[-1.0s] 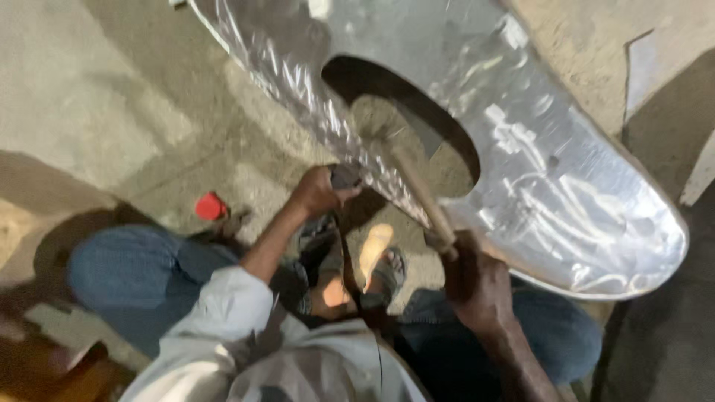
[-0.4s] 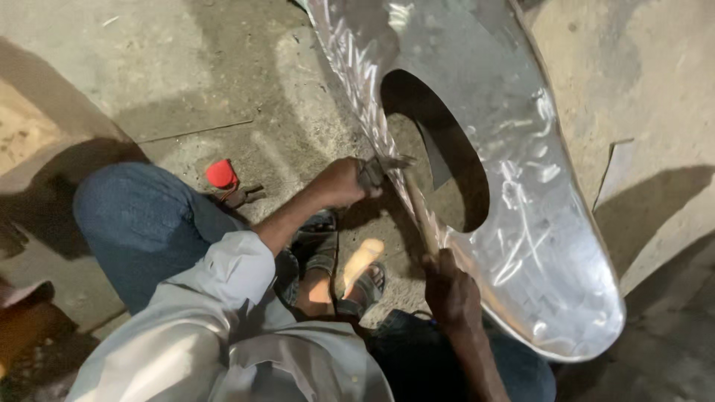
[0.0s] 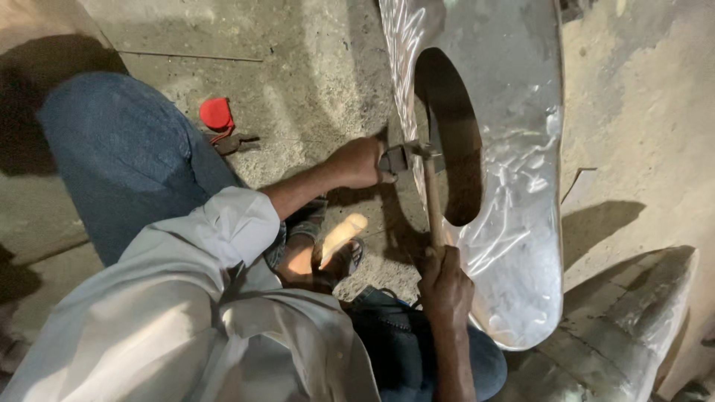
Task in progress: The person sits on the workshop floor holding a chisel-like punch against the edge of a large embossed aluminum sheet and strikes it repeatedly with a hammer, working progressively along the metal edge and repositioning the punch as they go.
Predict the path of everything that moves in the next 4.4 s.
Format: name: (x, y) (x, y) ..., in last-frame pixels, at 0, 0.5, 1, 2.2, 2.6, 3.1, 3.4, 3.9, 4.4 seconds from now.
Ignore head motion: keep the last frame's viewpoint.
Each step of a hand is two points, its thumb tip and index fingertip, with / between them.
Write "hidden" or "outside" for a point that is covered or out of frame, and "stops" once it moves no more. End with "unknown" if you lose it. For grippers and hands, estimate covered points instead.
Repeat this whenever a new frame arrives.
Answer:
wooden-handled hammer: (432, 199) (532, 264) (548, 331) (424, 241) (505, 288) (495, 309) (488, 306) (469, 291) (465, 289)
small steel punch block: (392, 162) (401, 174) (403, 179) (396, 194) (438, 277) (439, 320) (441, 320) (429, 312) (416, 312)
left hand: (392, 180)/(376, 169) (402, 193)/(380, 190) (405, 204)/(381, 194) (398, 210)/(389, 197) (442, 318)/(451, 278) (383, 181)/(403, 125) (369, 181)/(391, 147) (358, 103)/(333, 83) (367, 127)/(363, 124)
right hand: (433, 261)/(441, 263) (481, 296)/(475, 288) (488, 319)/(473, 299) (418, 298)/(426, 303) (457, 321)/(457, 294) (444, 325)/(455, 302) (447, 333)/(458, 307) (437, 322)/(443, 293) (418, 322)/(428, 291)

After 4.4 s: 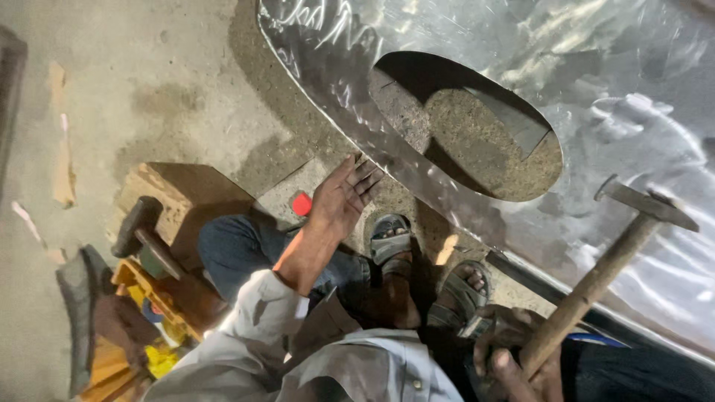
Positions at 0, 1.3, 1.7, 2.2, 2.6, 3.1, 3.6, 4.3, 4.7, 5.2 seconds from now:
wooden-handled hammer: (592, 286) (446, 199) (464, 198) (442, 157) (433, 151) (556, 164) (412, 166) (425, 159) (458, 148) (560, 176)
small steel punch block: (500, 337) (395, 180) (395, 149) (396, 142) (403, 139) (392, 140) (383, 144) (385, 144) (387, 150) (401, 159)
left hand: (349, 158)/(362, 155) (408, 191)/(408, 186) (409, 157)/(405, 130) (406, 153)/(405, 127) (404, 145)/(410, 124) (403, 140)/(403, 131) (391, 146)/(396, 129) (396, 151)/(399, 123) (399, 151)/(402, 149) (408, 167)/(414, 154)
right hand: (501, 352)/(522, 304) (449, 266)/(465, 269) (470, 255)/(475, 261) (448, 222)/(465, 215) (445, 208)/(455, 207) (466, 199)/(462, 194) (435, 222)/(453, 222) (464, 198)/(480, 210) (473, 220)/(500, 218) (456, 220)/(479, 221)

